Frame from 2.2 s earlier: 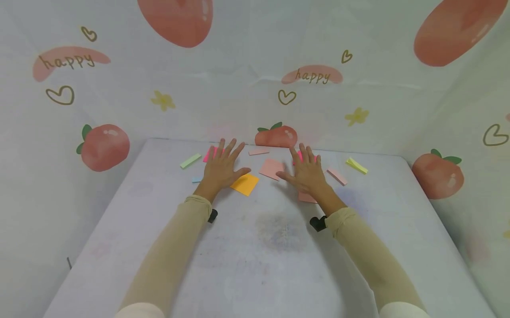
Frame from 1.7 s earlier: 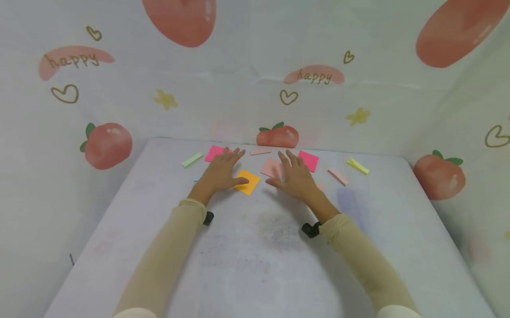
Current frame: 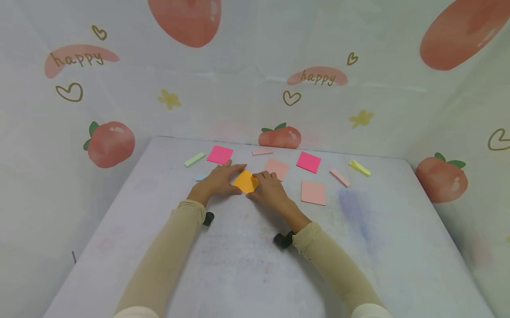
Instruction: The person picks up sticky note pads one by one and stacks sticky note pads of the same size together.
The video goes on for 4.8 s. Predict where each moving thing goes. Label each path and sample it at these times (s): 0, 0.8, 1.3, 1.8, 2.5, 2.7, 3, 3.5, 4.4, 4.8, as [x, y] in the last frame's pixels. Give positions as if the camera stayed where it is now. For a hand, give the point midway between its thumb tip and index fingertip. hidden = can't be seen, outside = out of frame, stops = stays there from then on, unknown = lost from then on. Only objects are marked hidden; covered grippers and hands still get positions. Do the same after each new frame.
orange square sticky note pad: [246, 182] [246, 183] [246, 183] [248, 181] [256, 177] stops
right hand: [247, 187] [243, 187] [247, 186] [254, 176] [263, 169] [260, 170] [258, 175] stops

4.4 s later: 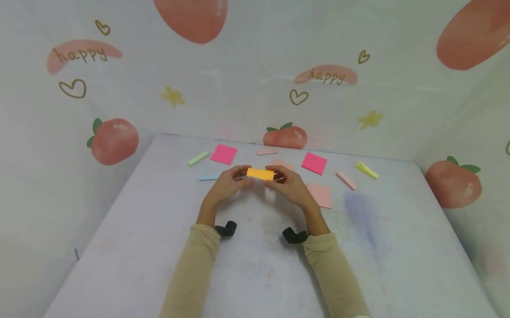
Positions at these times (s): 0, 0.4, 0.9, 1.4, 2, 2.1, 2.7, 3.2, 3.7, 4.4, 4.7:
orange square sticky note pad: [261, 174] [259, 175] [259, 177] [264, 170] [259, 179] [259, 181] [258, 185] stops
left hand: [251, 174] [250, 174] [250, 176] [252, 179] [249, 180] [249, 181] [249, 184] stops
right hand: [263, 176] [262, 178] [262, 179] [268, 172] [263, 181] [263, 182] [263, 188] [264, 190] [263, 181] [267, 169] unknown

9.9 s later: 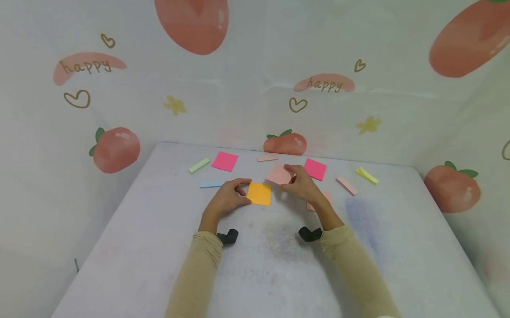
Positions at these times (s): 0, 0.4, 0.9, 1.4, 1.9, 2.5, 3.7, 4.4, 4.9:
light pink square sticky note pad: [280, 176] [274, 179] [268, 182] [261, 186] [259, 190] stops
right hand: [280, 176] [274, 181] [268, 185] [262, 188] [260, 191] [260, 193] [263, 193] [266, 183] [268, 181]

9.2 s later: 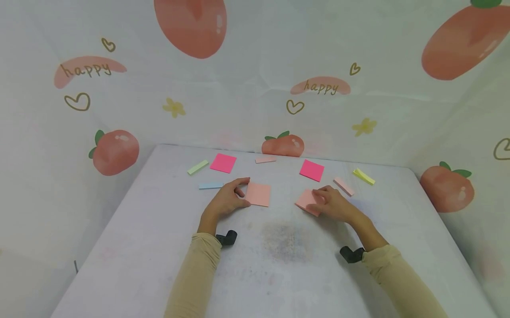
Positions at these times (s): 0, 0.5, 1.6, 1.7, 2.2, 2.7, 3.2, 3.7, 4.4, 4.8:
light pink square sticky note pad: [309, 201] [309, 199] [287, 192] [286, 191] [275, 189] [266, 190] [258, 191] stops
right hand: [309, 200] [309, 201] [288, 194] [286, 193] [276, 191] [266, 191] [258, 192] stops

